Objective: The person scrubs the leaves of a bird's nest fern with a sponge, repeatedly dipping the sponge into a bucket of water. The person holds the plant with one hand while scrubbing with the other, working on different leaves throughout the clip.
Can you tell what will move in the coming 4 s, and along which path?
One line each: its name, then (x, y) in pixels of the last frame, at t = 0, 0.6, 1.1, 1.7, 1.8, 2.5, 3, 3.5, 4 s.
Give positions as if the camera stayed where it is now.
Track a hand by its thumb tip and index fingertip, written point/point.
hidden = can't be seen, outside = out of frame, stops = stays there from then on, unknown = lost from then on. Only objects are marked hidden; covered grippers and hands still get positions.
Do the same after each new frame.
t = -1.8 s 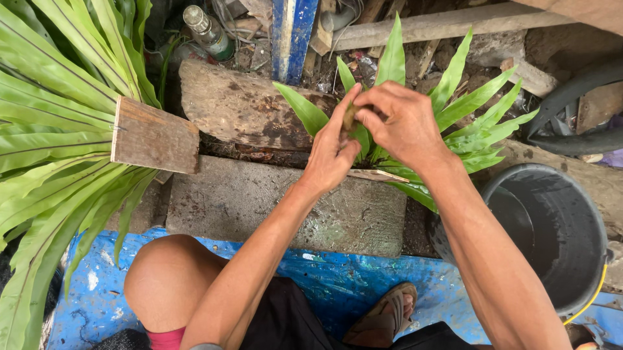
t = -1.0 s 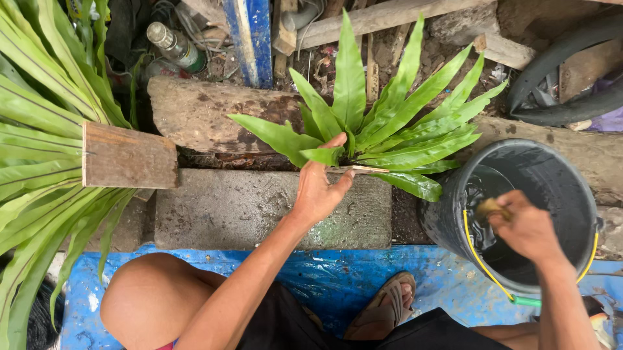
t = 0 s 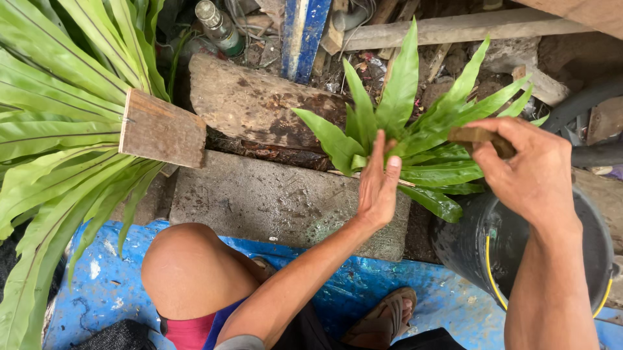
yellow-brown sponge: (479, 139) (381, 147) (374, 147) hidden hidden hidden (381, 111) (380, 107) hidden
small bird's nest fern on a wooden board: (409, 136) (420, 138) (411, 134) (408, 131) (409, 131) (415, 129) (423, 134) (417, 141) (419, 147)
left hand: (394, 161)/(378, 134) (401, 187)/(399, 158) (359, 138)/(347, 118) (366, 123)/(364, 125) (365, 122)/(362, 127) (369, 119)/(370, 128) (380, 118)/(375, 100) (374, 126)/(381, 95) (383, 127)/(387, 104)
right hand: (482, 144)/(472, 124) (385, 152)/(373, 149) (388, 152)/(380, 143) (390, 150)/(386, 148) (395, 159)/(393, 157) (382, 146)/(381, 142) (387, 116)/(389, 109) (386, 105)/(387, 98) (396, 88)/(384, 87)

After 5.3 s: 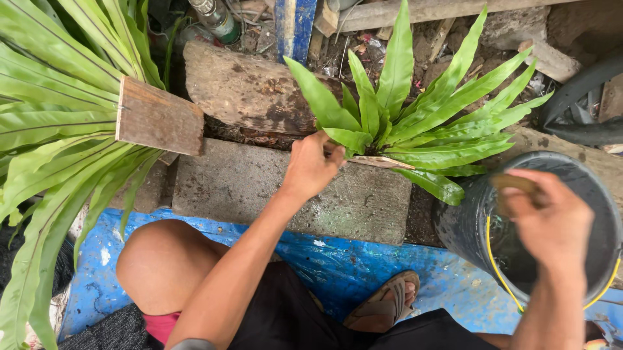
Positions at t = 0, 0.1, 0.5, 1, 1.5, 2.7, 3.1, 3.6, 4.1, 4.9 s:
yellow-brown sponge: (514, 188) (445, 183) (365, 146) (357, 140) (358, 138) (365, 111) (353, 129) (368, 141) (347, 146) hidden
left hand: (339, 151)/(341, 143) (342, 149)/(340, 137) (341, 130)/(336, 131) (340, 125)/(339, 125) (340, 124)/(340, 124) (330, 116)/(344, 150) (357, 161)/(368, 148) (361, 167)/(366, 161) (365, 172)/(363, 169) (368, 163)/(348, 148)
right hand: (510, 190)/(512, 173) (444, 191)/(444, 167) (366, 148)/(368, 136) (357, 143)/(359, 135) (354, 140)/(357, 130) (373, 112)/(374, 100) (366, 137)/(355, 126) (379, 143)/(371, 132) (363, 144)/(350, 139) (376, 155)/(359, 161)

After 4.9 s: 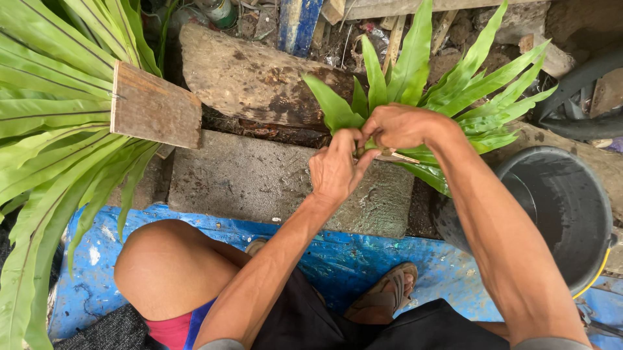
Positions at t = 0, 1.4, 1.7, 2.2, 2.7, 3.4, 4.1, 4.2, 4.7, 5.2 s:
yellow-brown sponge: hidden (493, 218) (553, 206) (341, 185) (358, 127) hidden hidden hidden (346, 95) (335, 62)
small bird's nest fern on a wooden board: (419, 107) (425, 113) (430, 115) (416, 112) (412, 111) (413, 109) (417, 113) (417, 109) (423, 112) (424, 109)
left hand: (375, 152)/(356, 136) (350, 133)/(349, 127) (340, 140)/(315, 134) (326, 102)/(328, 96) (324, 94)/(325, 87) (337, 94)/(332, 105) (334, 99)/(328, 92) (337, 95)/(329, 97) (316, 81)/(319, 69) (317, 73)/(318, 49)
right hand: (383, 144)/(364, 150) (501, 223)/(496, 214) (563, 206)/(560, 196) (348, 178)/(331, 172) (354, 134)/(359, 125) (352, 127)/(358, 122) (354, 114)/(357, 108) (348, 112)/(352, 109) (347, 105)/(348, 100) (337, 68)/(342, 63)

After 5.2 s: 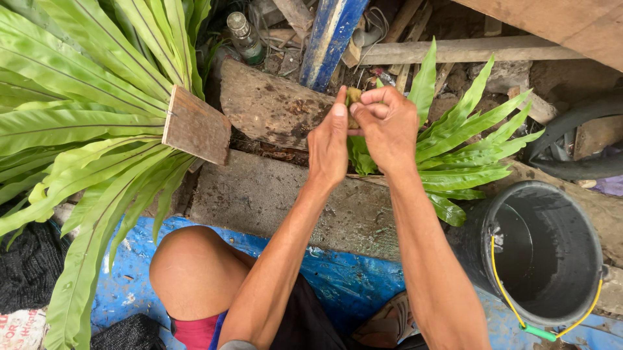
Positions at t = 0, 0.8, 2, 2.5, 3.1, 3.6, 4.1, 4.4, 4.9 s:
yellow-brown sponge: (354, 100) (393, 88) (373, 181) hidden hidden (395, 152) (423, 143) (469, 128) (541, 246)
small bird's nest fern on a wooden board: (428, 141) (416, 146) (423, 142) (435, 158) (442, 162) (442, 157) (443, 165) (436, 164) (436, 162)
left hand: (341, 109)/(339, 90) (369, 153)/(362, 122) (399, 200)/(411, 178) (391, 168)/(389, 162) (396, 164)/(394, 155) (398, 162)/(385, 137) (402, 168)/(394, 144) (401, 168)/(396, 147) (378, 205)/(389, 186)
right hand: (356, 106)/(360, 101) (399, 85)/(397, 76) (384, 172)/(372, 176) (395, 173)/(390, 169) (402, 163)/(390, 163) (407, 171)/(395, 152) (415, 152)/(409, 142) (458, 137)/(455, 124) (537, 244)/(534, 241)

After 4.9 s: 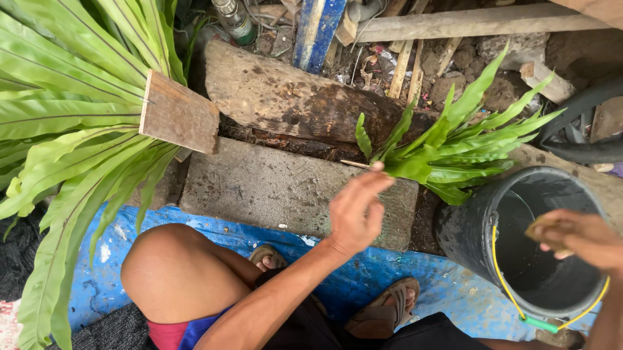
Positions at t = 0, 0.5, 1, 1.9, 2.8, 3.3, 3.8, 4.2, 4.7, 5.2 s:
yellow-brown sponge: (547, 234) (471, 224) (377, 212) (379, 158) (371, 156) (367, 147) (356, 131) (368, 131) (361, 218) (322, 179)
left hand: (374, 193)/(386, 174) (387, 167)/(377, 137) (368, 145)/(363, 151) (370, 146)/(375, 150) (366, 137)/(371, 139) (353, 123)/(363, 122) (335, 115)/(358, 105) (329, 114)/(365, 105) (380, 134)/(385, 124) (390, 147)/(388, 144)
right hand: (543, 232)/(539, 228) (495, 245)/(487, 232) (377, 206)/(384, 197) (383, 158)/(386, 146) (369, 166)/(370, 155) (366, 162)/(365, 150) (355, 146)/(357, 130) (373, 145)/(377, 130) (372, 225)/(377, 217) (338, 188)/(338, 190)

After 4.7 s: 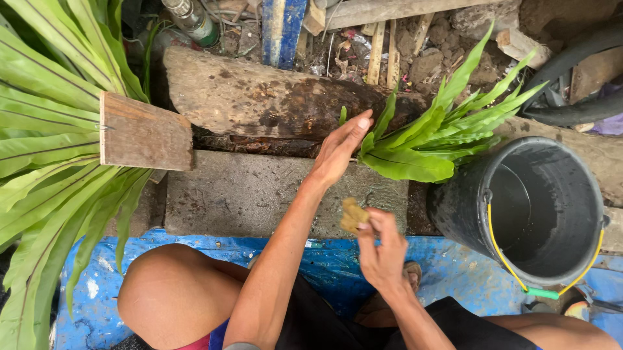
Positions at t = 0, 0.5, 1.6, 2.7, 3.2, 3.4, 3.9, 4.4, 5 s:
yellow-brown sponge: (353, 216) (309, 177) hidden hidden (371, 117) (373, 103) (385, 83) (337, 203) hidden
small bird's nest fern on a wooden board: (423, 139) (425, 139) (428, 142) (437, 139) (436, 143) (439, 141) (442, 141) (425, 148) (426, 143)
left hand: (362, 125)/(367, 111) (374, 135)/(372, 132) (356, 123)/(357, 125) (358, 116)/(364, 104) (356, 108)/(367, 93) (356, 111)/(362, 90) (361, 128)/(367, 84) (339, 112)/(339, 116) (353, 125)/(355, 120)
right hand: (366, 222)/(369, 213) (326, 185)/(326, 186) (362, 141)/(361, 140) (369, 131)/(367, 116) (372, 115)/(369, 103) (377, 107)/(377, 94) (392, 88)/(390, 73) (345, 201)/(343, 186) (349, 149)/(356, 135)

